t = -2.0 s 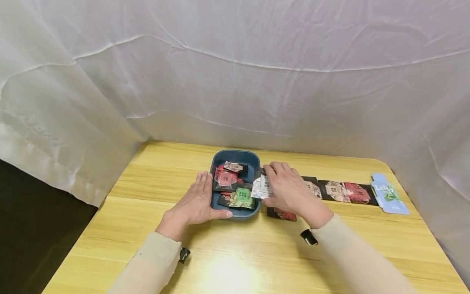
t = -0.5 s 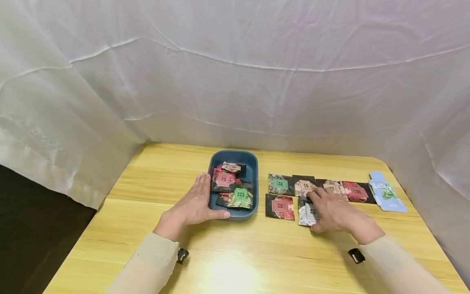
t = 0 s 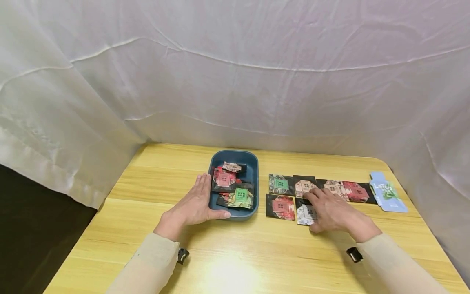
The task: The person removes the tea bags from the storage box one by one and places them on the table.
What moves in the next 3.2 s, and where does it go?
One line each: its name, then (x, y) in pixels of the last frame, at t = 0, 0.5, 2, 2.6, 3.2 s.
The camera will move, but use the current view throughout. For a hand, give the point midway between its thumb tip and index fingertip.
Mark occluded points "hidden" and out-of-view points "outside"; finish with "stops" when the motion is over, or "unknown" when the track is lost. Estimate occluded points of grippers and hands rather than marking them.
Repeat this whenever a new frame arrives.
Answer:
green and black tea bag: (240, 197) (240, 197) (236, 198) (240, 193) (252, 190)
right hand: (308, 210) (303, 206) (239, 194) (242, 190) (255, 187)

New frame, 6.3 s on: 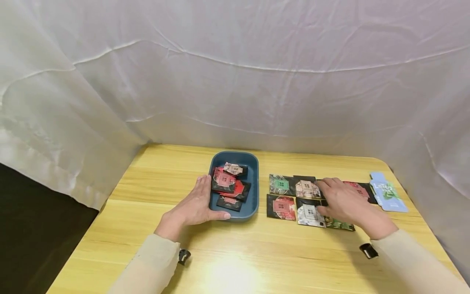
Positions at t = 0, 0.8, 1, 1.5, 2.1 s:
beige and black tea bag: (234, 169) (234, 169) (228, 167) (232, 176) (230, 185)
right hand: (315, 196) (236, 178) (228, 179) (229, 194) (236, 179)

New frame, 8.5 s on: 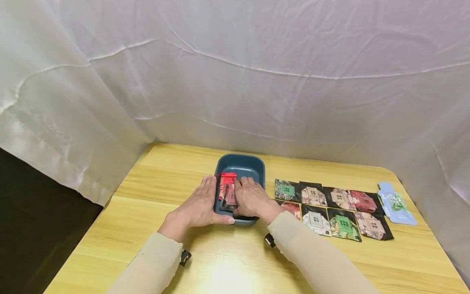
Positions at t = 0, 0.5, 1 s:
dark pink and black tea bag: (231, 195) (234, 189) (257, 181)
right hand: (234, 196) (239, 190) (262, 184)

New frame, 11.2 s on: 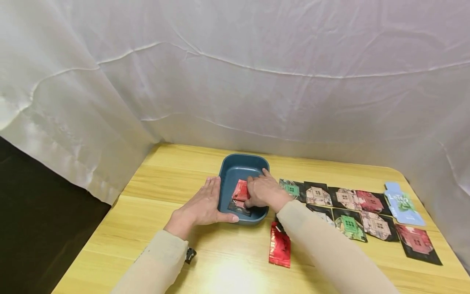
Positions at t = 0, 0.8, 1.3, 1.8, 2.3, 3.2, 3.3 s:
coral red and black tea bag: (242, 191) (244, 178) (258, 183) (281, 196) (303, 222) (304, 245) (304, 246)
right hand: (248, 193) (250, 180) (264, 183) (286, 195) (307, 221) (307, 244) (307, 243)

